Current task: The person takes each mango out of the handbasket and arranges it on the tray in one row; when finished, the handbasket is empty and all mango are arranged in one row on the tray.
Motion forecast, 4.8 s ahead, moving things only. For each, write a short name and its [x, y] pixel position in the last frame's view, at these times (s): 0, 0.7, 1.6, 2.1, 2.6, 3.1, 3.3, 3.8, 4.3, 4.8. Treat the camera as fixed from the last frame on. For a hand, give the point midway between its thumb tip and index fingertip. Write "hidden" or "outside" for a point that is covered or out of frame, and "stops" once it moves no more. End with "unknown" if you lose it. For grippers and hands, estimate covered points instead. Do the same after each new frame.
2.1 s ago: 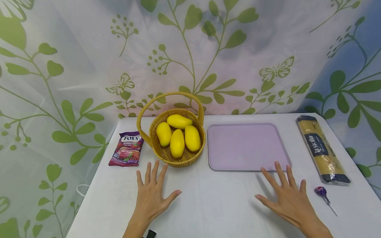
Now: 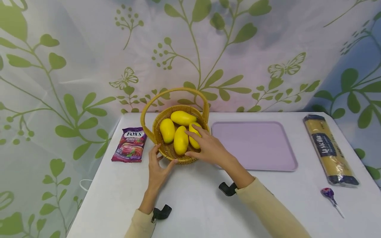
yellow mango: [181, 140] [180, 140] [181, 140] [181, 140] [188, 134] [202, 132] [212, 132] [226, 135] [223, 138] [225, 139]
right hand: [188, 143] [177, 146] [178, 146] [179, 145] [185, 140] [201, 138] [211, 137] [225, 139] stops

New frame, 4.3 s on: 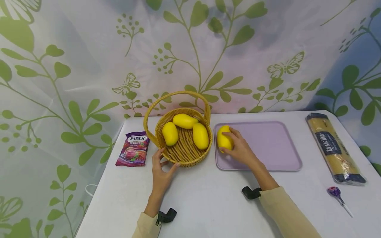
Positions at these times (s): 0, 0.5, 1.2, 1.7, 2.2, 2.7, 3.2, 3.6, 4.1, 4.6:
yellow mango: [201, 136] [201, 136] [201, 136] [197, 137] [191, 140] [190, 140] [190, 140] [189, 138] [192, 133] [208, 128]
right hand: [225, 141] [227, 142] [214, 136] [191, 140] [189, 142] [189, 145] [189, 144] [189, 142] [192, 138] [209, 134]

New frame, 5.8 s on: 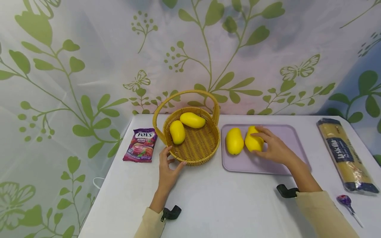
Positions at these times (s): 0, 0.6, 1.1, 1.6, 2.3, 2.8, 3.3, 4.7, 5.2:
yellow mango: [192, 120] [192, 120] [192, 120] [192, 120] [192, 120] [192, 120] [191, 119] [191, 131] [191, 130]
right hand: [256, 145] [254, 147] [254, 147] [246, 143] [208, 144] [194, 135] [192, 132] stops

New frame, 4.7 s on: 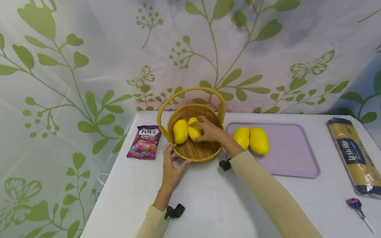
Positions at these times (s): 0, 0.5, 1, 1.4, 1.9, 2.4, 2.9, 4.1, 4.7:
yellow mango: [195, 129] [196, 128] [199, 126] [208, 127] [227, 129] [260, 127] [280, 134] [278, 142] [277, 143]
right hand: [194, 134] [195, 132] [199, 131] [208, 133] [229, 138] [261, 135] [280, 139] [278, 147] [259, 142]

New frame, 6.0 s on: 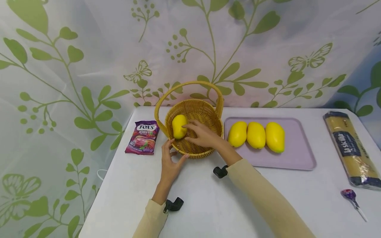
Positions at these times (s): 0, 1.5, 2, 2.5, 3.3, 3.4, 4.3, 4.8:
yellow mango: [179, 126] [181, 132] [186, 129] [193, 128] [214, 127] [218, 127] [286, 124] [300, 131]
right hand: [187, 133] [183, 140] [187, 138] [195, 137] [217, 138] [222, 138] [287, 133] [299, 137]

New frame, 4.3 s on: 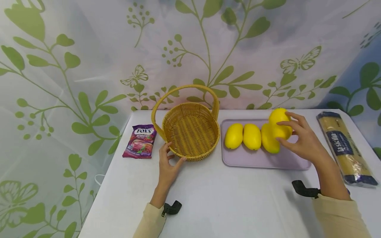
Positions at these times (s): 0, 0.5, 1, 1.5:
yellow mango: [280, 124] [293, 131] [291, 139] [291, 140]
right hand: [282, 133] [293, 137] [291, 142] [291, 142]

